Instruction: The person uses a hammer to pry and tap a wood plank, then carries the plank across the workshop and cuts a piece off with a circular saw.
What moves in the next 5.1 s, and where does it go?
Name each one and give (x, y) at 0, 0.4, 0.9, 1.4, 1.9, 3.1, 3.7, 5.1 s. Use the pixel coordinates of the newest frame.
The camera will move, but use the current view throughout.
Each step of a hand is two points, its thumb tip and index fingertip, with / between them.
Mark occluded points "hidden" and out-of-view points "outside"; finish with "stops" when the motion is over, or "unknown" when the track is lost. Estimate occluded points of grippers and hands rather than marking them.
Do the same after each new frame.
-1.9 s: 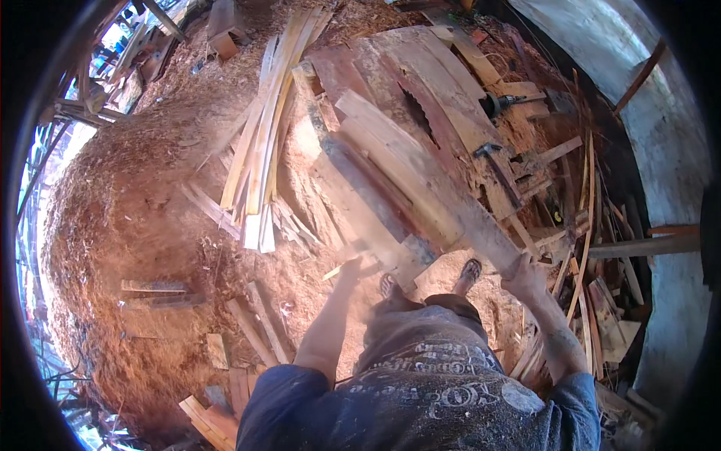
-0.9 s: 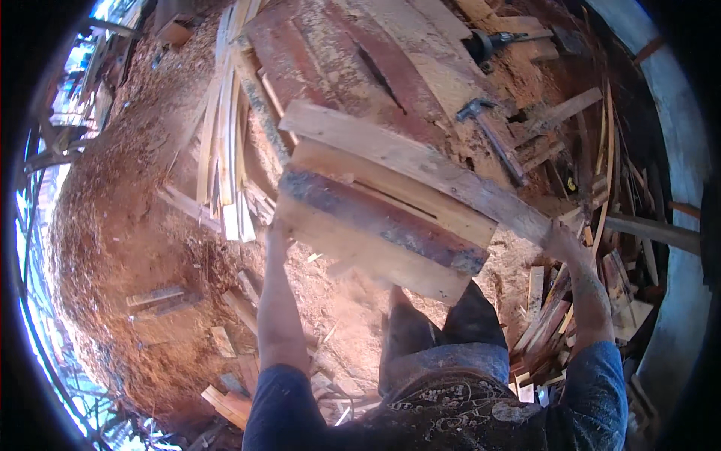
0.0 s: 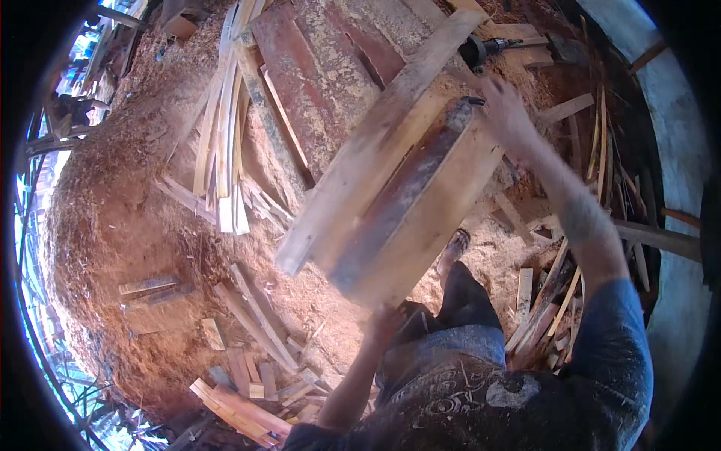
nailed wooden plank assembly: (397, 180) (410, 184) (407, 181) (416, 185) (410, 181) (407, 131) (356, 79) (362, 102)
left hand: (398, 315)/(392, 309) (399, 313)/(399, 313) (367, 218)/(370, 204) (374, 224)/(375, 220) (302, 158)/(290, 144) (322, 241)/(327, 255) (346, 189)/(352, 192) (354, 142)/(346, 154)
right hand: (478, 112)/(474, 78) (458, 253)/(460, 254) (405, 288)/(411, 277) (405, 290)/(412, 281) (403, 288)/(404, 283) (501, 207)/(508, 208) (431, 208)/(438, 173) (483, 154)/(486, 156)

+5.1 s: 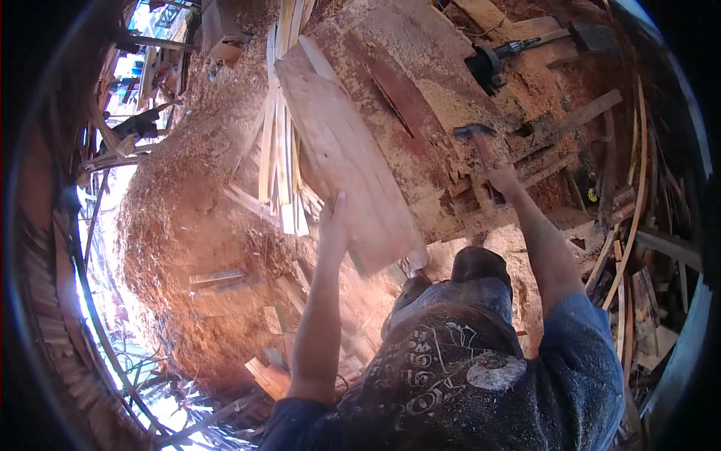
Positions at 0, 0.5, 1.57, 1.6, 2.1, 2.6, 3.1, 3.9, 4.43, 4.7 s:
nailed wooden plank assembly: (347, 158) (337, 177) (341, 165) (345, 162) (393, 139) (418, 134) (380, 106) (386, 107) (391, 103) (383, 107)
claw hammer: (484, 156) (474, 252) (513, 209) (512, 204) (487, 180) (490, 186) stops
left hand: (340, 193)/(343, 197) (352, 187)/(345, 191) (362, 181)/(353, 185) (367, 179)/(356, 182) (392, 176)/(382, 176) (430, 238)/(424, 244) (363, 183)/(361, 202) (368, 178)/(369, 201) (387, 185)/(384, 194) (392, 190)/(379, 197)
right hand: (482, 172)/(488, 173) (460, 286)/(460, 286) (500, 233)/(503, 230) (502, 225)/(504, 221) (459, 216)/(459, 197) (505, 173)/(503, 178) (471, 105)/(466, 116) (467, 115)/(467, 120) (496, 205)/(508, 196) (493, 213)/(507, 201)

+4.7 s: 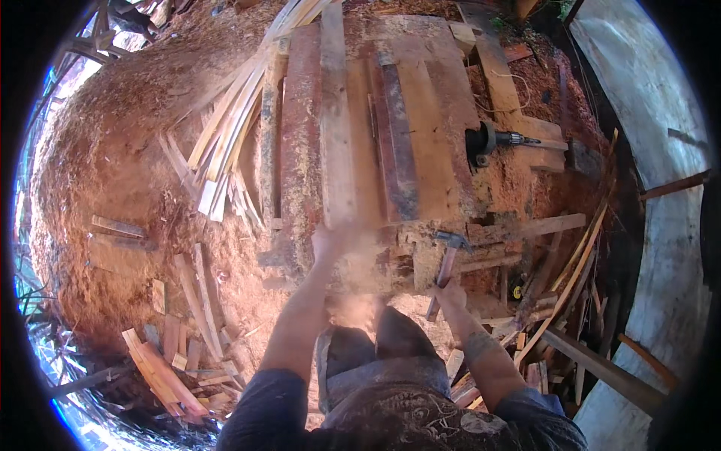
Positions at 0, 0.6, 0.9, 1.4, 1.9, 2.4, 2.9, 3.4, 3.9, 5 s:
claw hammer: (446, 267) (458, 270) (459, 268) (461, 270) (454, 270) (455, 271) (455, 270) (456, 269) (455, 270) (455, 262)
left hand: (348, 224)/(330, 223) (360, 220)/(340, 228) (354, 214)/(335, 220) (357, 214)/(340, 214) (354, 218)/(339, 220) (355, 216)/(342, 216) (353, 216)/(340, 216) (354, 215)/(341, 216) (354, 216)/(342, 216) (361, 171)/(344, 157)
right hand: (433, 286)/(449, 279) (449, 287)/(452, 286) (449, 288)/(454, 288) (448, 291)/(455, 290) (442, 290)/(443, 294) (444, 289)/(445, 296) (444, 288)/(445, 294) (444, 291)/(445, 295) (444, 291)/(444, 297) (446, 282)/(446, 286)

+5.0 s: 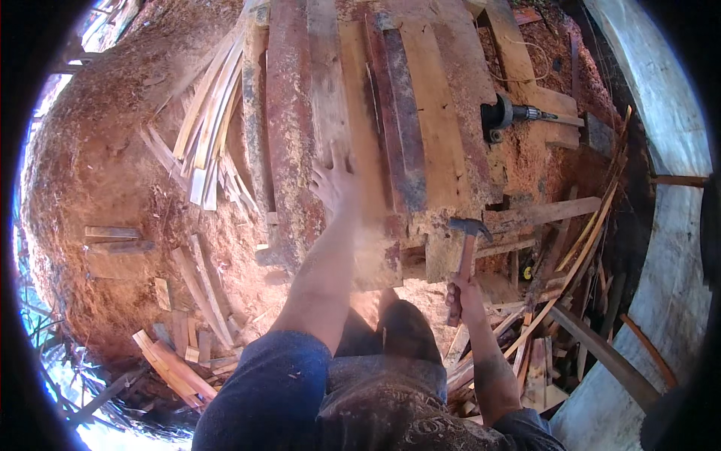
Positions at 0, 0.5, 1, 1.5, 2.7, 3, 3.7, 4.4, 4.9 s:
claw hammer: (465, 259) (461, 251) (453, 251) (450, 254) (489, 211) (508, 221) (478, 196) (466, 211) (469, 210)
right hand: (454, 275)/(453, 278) (463, 273)/(472, 271) (468, 273)/(476, 263) (455, 275)/(466, 272) (483, 226)/(492, 220) (478, 227)/(485, 227) (469, 221)/(481, 219) (461, 232)/(470, 234) (456, 229)/(463, 235)

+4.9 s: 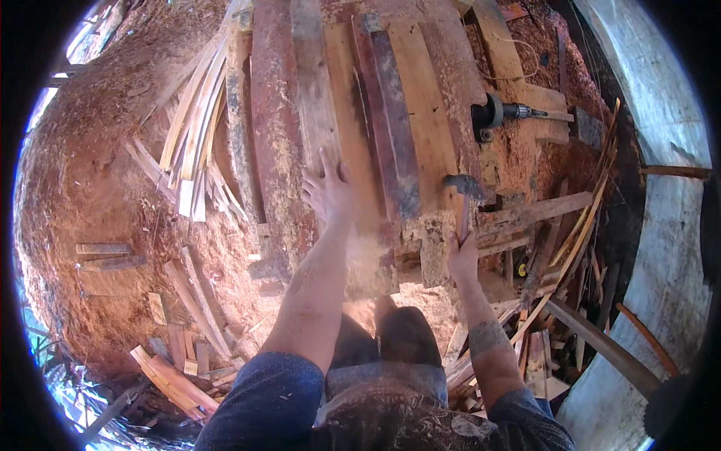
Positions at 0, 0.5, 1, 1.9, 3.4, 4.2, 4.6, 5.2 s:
claw hammer: (464, 214) (467, 207) (490, 100) (470, 113) (441, 300) (443, 292) (448, 276) (447, 290)
left hand: (342, 164)/(319, 148) (339, 131)/(315, 114) (341, 132)/(320, 118) (335, 134)/(312, 121) (341, 131)/(316, 117) stops
right hand: (452, 234)/(459, 239) (458, 235)/(468, 235) (492, 95)/(485, 103) (465, 125)/(464, 135) (465, 291)/(471, 277) (475, 292)/(479, 279) (472, 280)/(484, 261) (466, 289)/(476, 269)

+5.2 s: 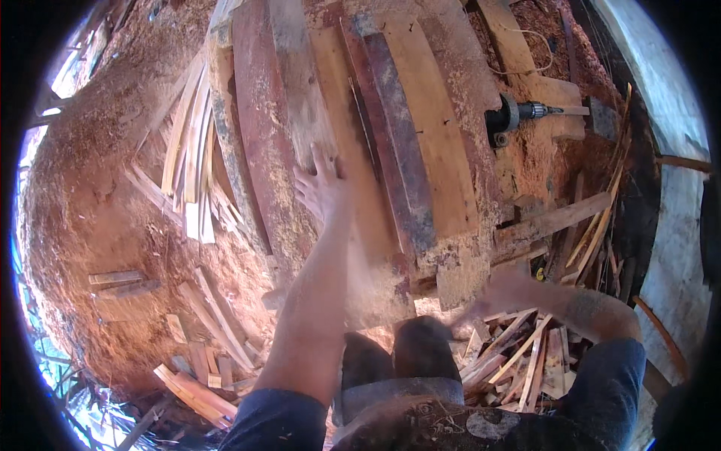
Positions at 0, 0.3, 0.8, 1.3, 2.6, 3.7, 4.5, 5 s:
claw hammer: (464, 316) (451, 315) (465, 283) (468, 276) stops
right hand: (483, 315)/(493, 290) (482, 312)/(485, 295) (490, 284)/(492, 267) (529, 116)/(526, 101) (488, 281)/(484, 262) (525, 123)/(521, 108) (548, 138)/(542, 120) (485, 276)/(487, 253)

